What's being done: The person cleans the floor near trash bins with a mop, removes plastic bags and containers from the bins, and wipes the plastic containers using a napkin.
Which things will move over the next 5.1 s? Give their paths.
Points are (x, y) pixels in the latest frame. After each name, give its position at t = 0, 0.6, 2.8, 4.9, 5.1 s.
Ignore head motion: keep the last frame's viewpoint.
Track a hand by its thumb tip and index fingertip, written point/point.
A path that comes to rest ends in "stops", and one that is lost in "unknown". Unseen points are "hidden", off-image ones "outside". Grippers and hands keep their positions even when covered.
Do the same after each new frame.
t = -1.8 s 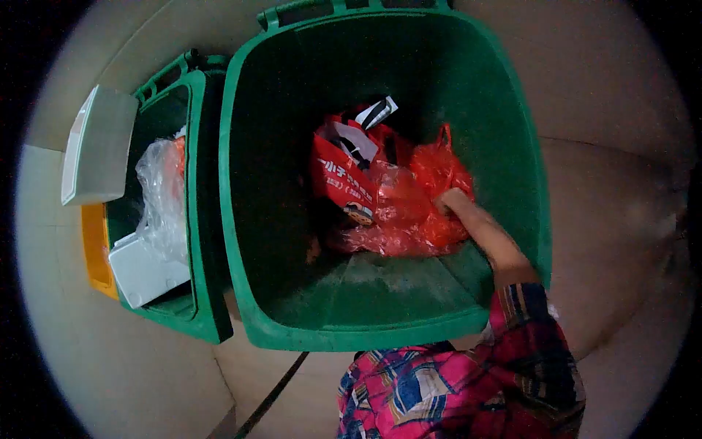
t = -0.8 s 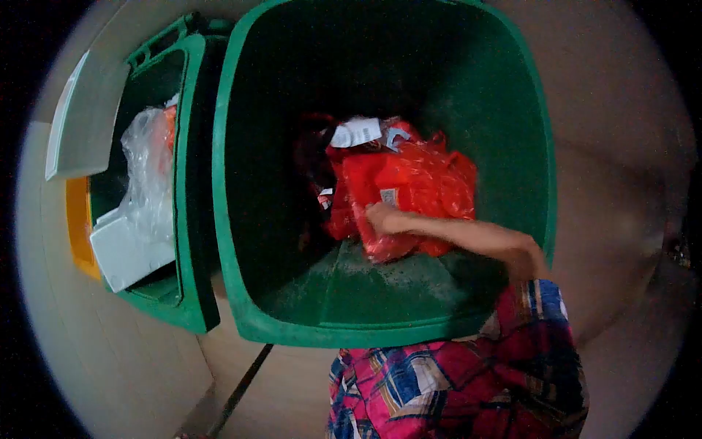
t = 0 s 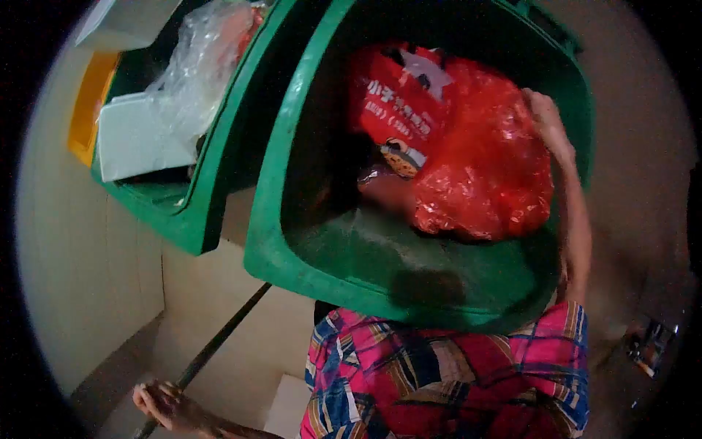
long-handled mop with red head: (217, 340) (195, 366) hidden (99, 263) (96, 270)
red bag with white printed characters: (399, 110) (392, 124) hidden hidden hidden
translucent red plastic bag: (483, 159) (432, 193) hidden hidden hidden
crumpled clear plastic bag: (203, 66) (203, 66) hidden outside outside
left hand: (146, 396)/(139, 386) (158, 431)/(161, 427) unknown
right hand: (519, 105)/(520, 98) (430, 156)/(429, 145) unknown

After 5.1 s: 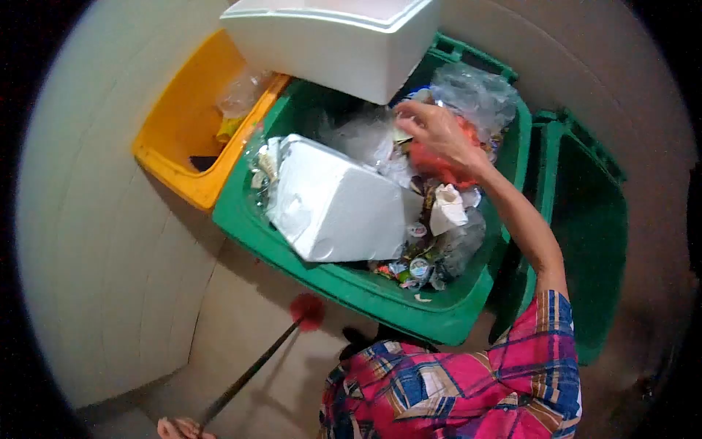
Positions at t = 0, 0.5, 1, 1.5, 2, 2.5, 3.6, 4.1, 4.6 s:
long-handled mop with red head: (241, 381) (242, 389) (248, 403) (245, 398) (236, 392) (217, 377) (221, 358) (182, 339) (163, 309)
small white foam box with blue print: (338, 204) (346, 191) (378, 165) (355, 159) (356, 166) (421, 118) stops
left hand: (161, 422)/(173, 428) (167, 427)/(171, 427) outside (169, 434)/outside outside outside/(160, 433) (104, 363)/(110, 369) (73, 291)/(82, 305) (65, 225)/(74, 237)
right hand: (401, 127)/(400, 109) (373, 199)/(343, 177) (423, 133)/(403, 114) (368, 96)/(365, 94) (392, 106)/(383, 92) (466, 222)/(464, 219) (414, 226)/(411, 220) (412, 231)/(418, 234) (407, 227)/(411, 231)

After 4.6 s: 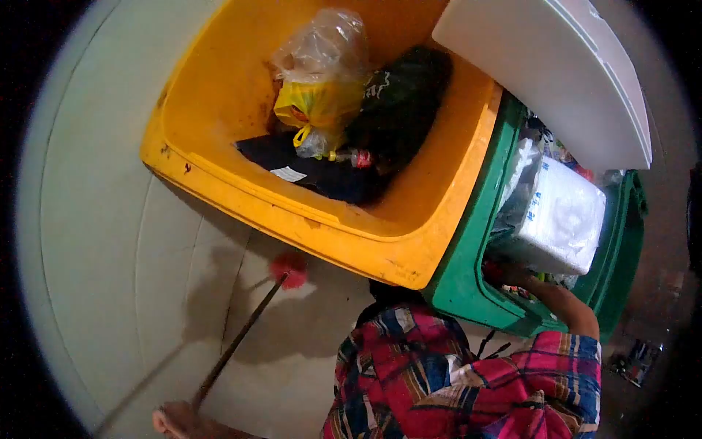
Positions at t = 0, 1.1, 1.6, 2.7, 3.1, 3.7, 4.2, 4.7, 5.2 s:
long-handled mop with red head: (228, 353) (184, 296) (191, 307) (219, 307) stops
cola bottle with yellow cap: (362, 159) (362, 159) hidden (131, 261) (150, 287) hidden hidden (132, 246) (139, 292)
dark green plastic bag with white logo: (400, 104) (400, 104) (400, 104) (400, 104) (400, 104) (413, 97) (382, 127) (374, 142) (351, 116)
left hand: (154, 417)/(175, 420) (121, 317)/(124, 319) (134, 305)/(143, 304) (132, 292)/(119, 254) (154, 294)/(153, 253) (169, 212)/(171, 193) (155, 203)/(161, 186) (134, 218)/(141, 213) (112, 283)/(121, 273)
right hand: (489, 276)/(488, 274) (396, 146)/(387, 128) (337, 159)/(338, 161) (105, 239)/(103, 211) (233, 69)/(236, 61) (385, 102)/(388, 89) (333, 133)/(335, 130) (384, 129)/(395, 124) (384, 67)/(386, 66)

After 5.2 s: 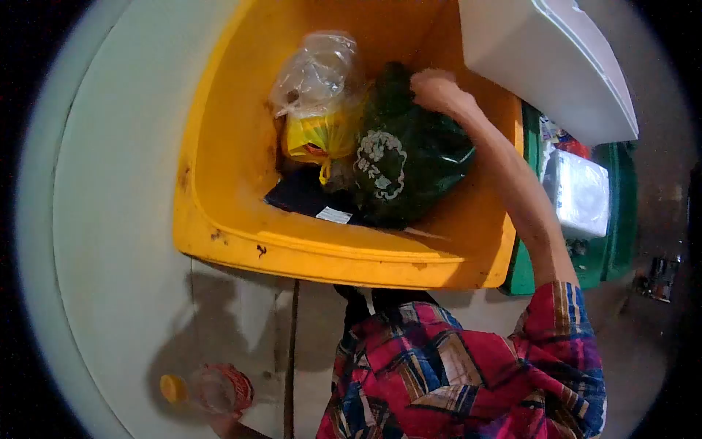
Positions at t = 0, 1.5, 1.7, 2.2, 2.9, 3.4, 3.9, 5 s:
cola bottle with yellow cap: (219, 390) hidden hidden (286, 365) (348, 385) (312, 352) (402, 328) (361, 341)
dark green plastic bag with white logo: (408, 151) (614, 221) (603, 241) (547, 197) (526, 299) (469, 302) (349, 345) (372, 296)
left hand: (186, 394)/(185, 376) (353, 324)/(326, 278) (440, 292)/(428, 245) (380, 337)/(360, 286) (352, 419)/(324, 330) (325, 382)/(275, 340) (409, 340)/(390, 317) (352, 338)/(353, 323)
right hand: (423, 97)/(421, 95) (585, 167)/(587, 166) (612, 224)/(616, 220) (586, 251)/(584, 241) (558, 264)/(560, 236) (525, 250)/(514, 234) (389, 278)/(354, 230) (361, 231)/(351, 240)

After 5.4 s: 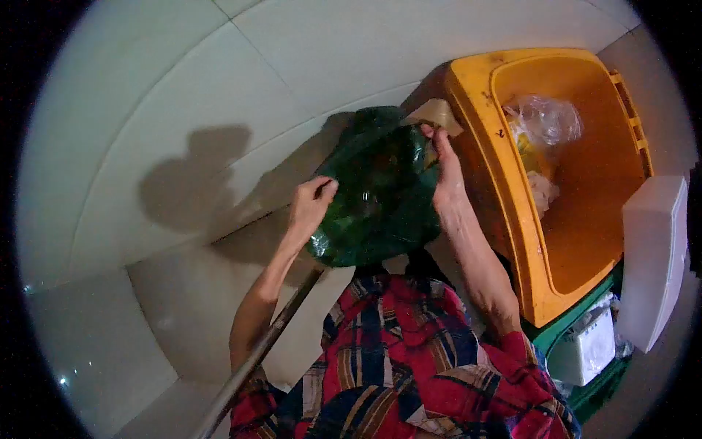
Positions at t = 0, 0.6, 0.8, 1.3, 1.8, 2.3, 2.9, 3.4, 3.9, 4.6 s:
dark green plastic bag with white logo: (375, 195) (405, 184) (410, 182) (396, 189) (367, 197) (428, 177) (440, 166) (434, 152) (426, 153) (419, 187)
small bright green carton: (530, 229) (530, 229) (530, 229) (530, 229) (530, 229) (530, 229) (530, 229) (558, 213) (478, 133) hidden
left hand: (333, 183)/(333, 184) (299, 206)/(306, 219) (312, 208)/(330, 213) (288, 208)/(287, 200) (275, 171)/(287, 166) (384, 145)/(380, 128) (430, 138)/(424, 124) (429, 133)/(413, 111) (402, 161)/(403, 121) (394, 176)/(394, 163)
right hand: (439, 132)/(423, 128) (461, 131)/(444, 124) (473, 122)/(456, 112) (475, 146)/(457, 143) (429, 196)/(430, 196) (370, 179)/(372, 163) (543, 189)/(546, 192) (523, 226)/(530, 223) (534, 139)/(533, 106) (479, 134)/(475, 124)

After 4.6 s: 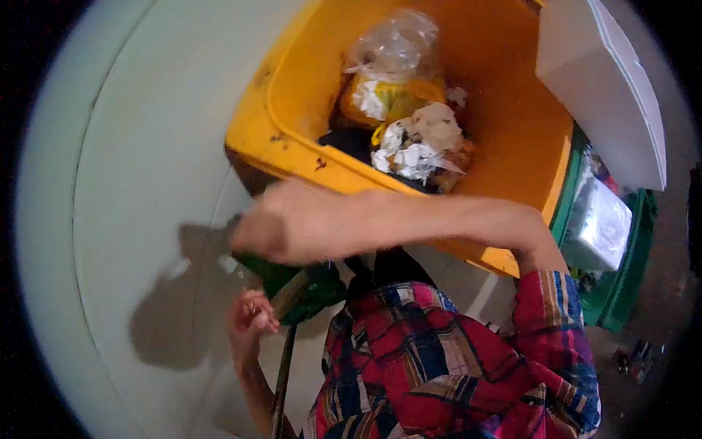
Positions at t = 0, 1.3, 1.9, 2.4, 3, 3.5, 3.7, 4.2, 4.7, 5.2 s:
dark green plastic bag with white logo: (298, 285) (300, 265) (301, 254) (302, 249) (304, 241) (304, 246) (307, 248) (297, 242) (319, 252) (331, 288)
clear bag of plastic containers: (395, 46) (395, 46) (395, 46) (390, 46) (419, 45) (431, 116) (415, 132) (405, 137) (411, 112) (444, 98)
bunch of crumpled paper napkins: (422, 145) (420, 127) (428, 110) stops
left hand: (266, 315)/(260, 296) (297, 286)/(292, 277) (301, 278)/(296, 270) (306, 272)/(302, 267) (307, 266)/(303, 256) (301, 280)/(300, 271) (298, 287)/(296, 276) (282, 298)/(282, 276) (286, 310)/(294, 282) (275, 305)/(276, 252)
right hand: (276, 239)/(266, 229) (389, 130)/(381, 124) (469, 119)/(465, 115) (399, 49)/(385, 29) (446, 16)/(439, 14) (442, 70)/(441, 72) (448, 76)/(450, 75) (419, 154)/(399, 145) (437, 120)/(428, 114) (452, 58)/(451, 44)

